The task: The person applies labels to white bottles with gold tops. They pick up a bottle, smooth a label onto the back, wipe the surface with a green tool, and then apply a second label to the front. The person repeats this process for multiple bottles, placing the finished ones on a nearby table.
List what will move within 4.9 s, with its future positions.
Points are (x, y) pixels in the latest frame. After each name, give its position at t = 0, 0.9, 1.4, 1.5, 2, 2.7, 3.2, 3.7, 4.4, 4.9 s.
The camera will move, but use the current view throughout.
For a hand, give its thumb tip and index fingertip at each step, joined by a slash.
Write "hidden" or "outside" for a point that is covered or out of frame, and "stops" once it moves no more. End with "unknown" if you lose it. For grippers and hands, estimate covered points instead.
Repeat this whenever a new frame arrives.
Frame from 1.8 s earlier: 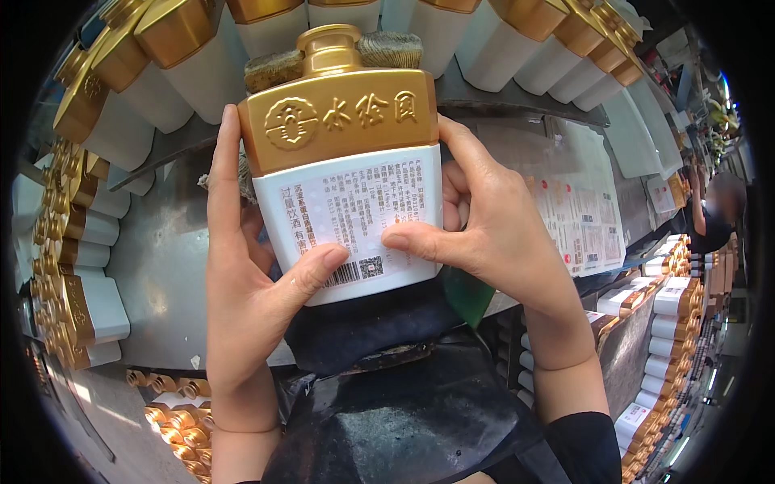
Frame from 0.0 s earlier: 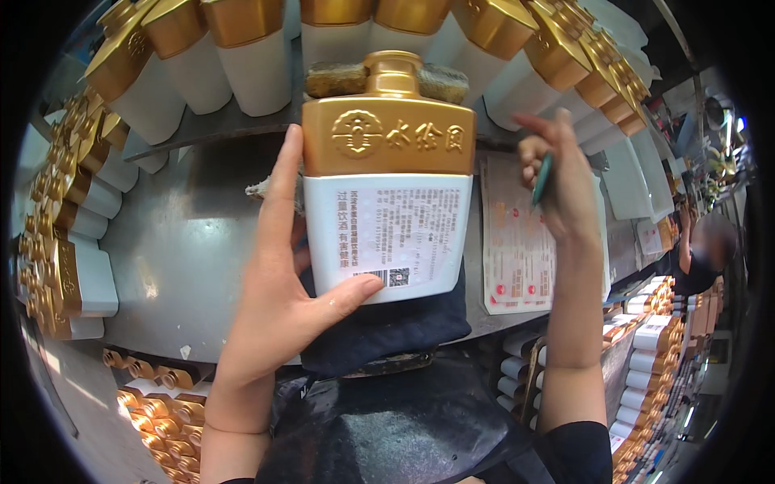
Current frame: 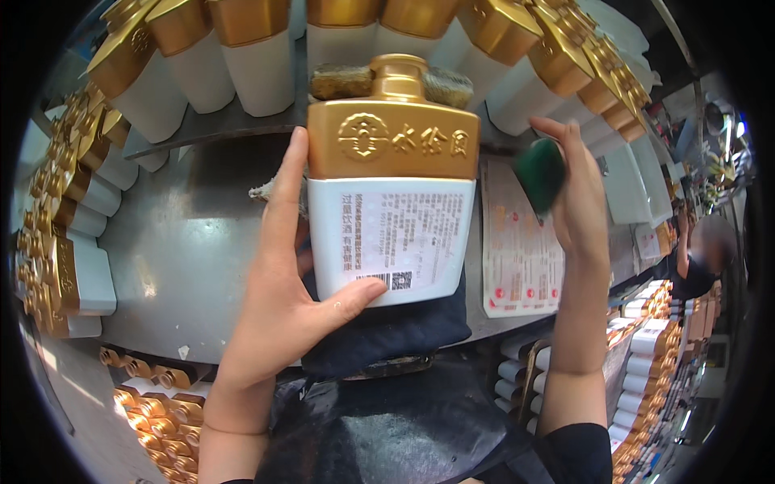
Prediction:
white bottle with gold top: (390, 190) (370, 193) (385, 188) (379, 188) (390, 188) (360, 185) (299, 201) (300, 208) (362, 172) (387, 196)
green plastic squeegee: (540, 175) (393, 131) (427, 342) (397, 225) (485, 112) (558, 235) (519, 218) (518, 199) (537, 312) (479, 312)
clear front label with red logo: hidden hidden hidden hidden hidden hidden hidden hidden (416, 284) (392, 254)
left hand: (390, 282)/(299, 139) (249, 225)/(277, 180) (251, 217)/(280, 181) (250, 220)/(279, 183) (361, 312)/(318, 214) (362, 287)/(356, 221) (208, 232)/(194, 188) (206, 226)/(193, 186) (393, 342)/(296, 165) (357, 234)/(277, 128)
right hand: (561, 123)/(526, 122) (398, 196)/(400, 181) (457, 328)/(440, 324) (438, 266)/(417, 240) (405, 17)/(421, 30) (533, 179)/(520, 178) (498, 211)/(507, 162) (504, 161)/(505, 151) (441, 252)/(433, 218) (443, 242)/(477, 155)

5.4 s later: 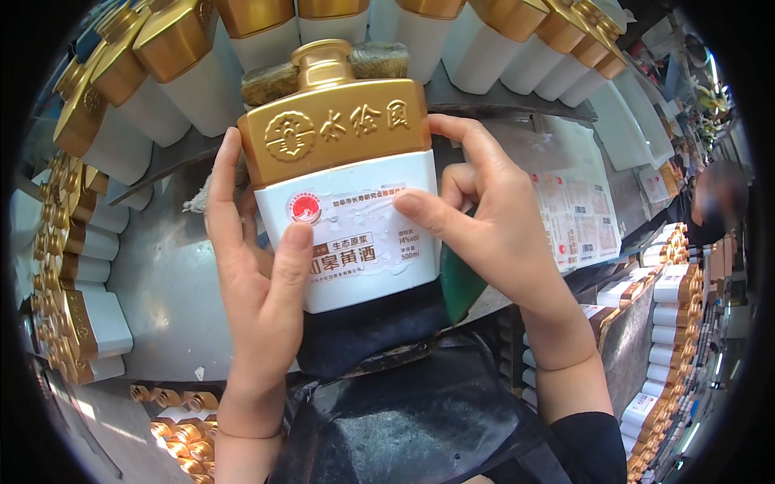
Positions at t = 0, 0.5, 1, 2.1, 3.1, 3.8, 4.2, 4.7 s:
green plastic squeegee: (459, 286) (473, 301) (475, 300) (452, 318) (447, 308) stops
left hand: (310, 226)/(232, 140) (327, 248)/(251, 151) (332, 261)/(251, 151) (333, 275)/(350, 223) (340, 267)/(374, 218) (333, 257)/(363, 211) stops
right hand: (405, 206)/(430, 130) (414, 246)/(428, 139) (415, 243)/(427, 135) (462, 301)/(474, 293) (453, 289)/(466, 284) stops

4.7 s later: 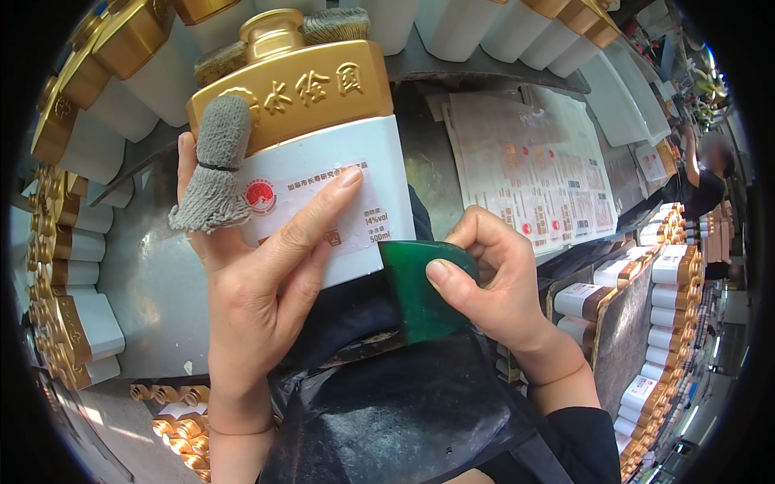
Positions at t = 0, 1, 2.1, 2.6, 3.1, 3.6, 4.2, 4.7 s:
white bottle with gold top: (305, 150) (314, 156) (313, 154) (310, 157) (303, 165) (245, 208) (246, 196) (270, 188)
green plastic squeegee: (423, 288) (447, 273) (370, 216) (332, 292) (519, 256) (579, 240) (512, 153) (506, 135)
clear front label with red logo: (317, 213) (336, 216) (334, 215) (334, 219) (307, 222) (240, 268) (239, 260) (273, 251)
left hand: (293, 241)/(325, 187) (295, 257)/(209, 151) (173, 245)/(205, 170) (176, 238)/(200, 182) (164, 241)/(181, 193) (141, 218)/(153, 190) (150, 227)/(149, 186) (166, 218)/(170, 178)
right hand: (428, 269)/(444, 264) (386, 226)/(439, 219) (419, 256)/(415, 253) (406, 293)/(375, 286) (309, 423)/(306, 403) (563, 194)/(553, 189) (491, 111)/(481, 95) (483, 96)/(487, 92)

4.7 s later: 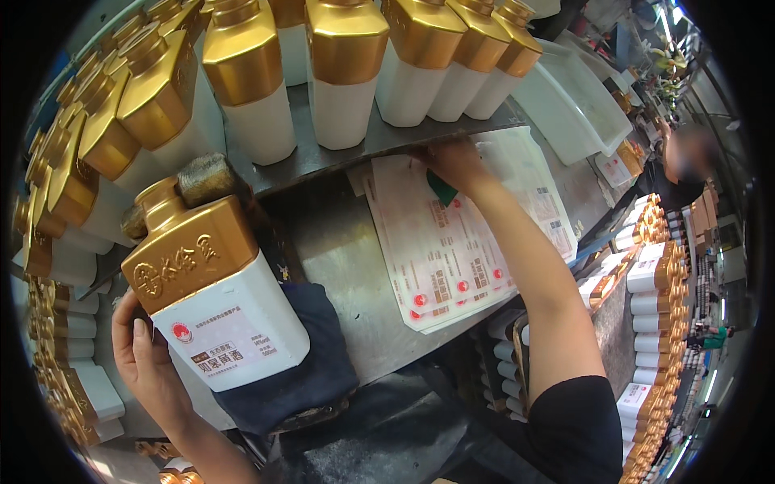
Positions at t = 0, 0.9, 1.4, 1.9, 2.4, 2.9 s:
white bottle with gold top: (213, 288) (190, 302) (190, 302) (190, 302) (215, 294) (216, 295)
green plastic squeegee: (441, 188) (252, 297) (269, 302) (209, 303) (274, 274) (280, 269)
small clear text label: hidden (161, 228) (168, 225) (123, 222) (180, 211) (182, 217)
left hand: (136, 323)/(134, 289) (141, 244)/(130, 239) (165, 261)/(150, 222) (120, 256)/(131, 229) (161, 220)/(166, 189) (169, 228)/(168, 195)
right hand: (411, 153)/(417, 146) (174, 215)/(199, 208) (183, 221)/(180, 198) (127, 211)/(152, 208) (191, 208)/(215, 202) (194, 207)/(219, 200)

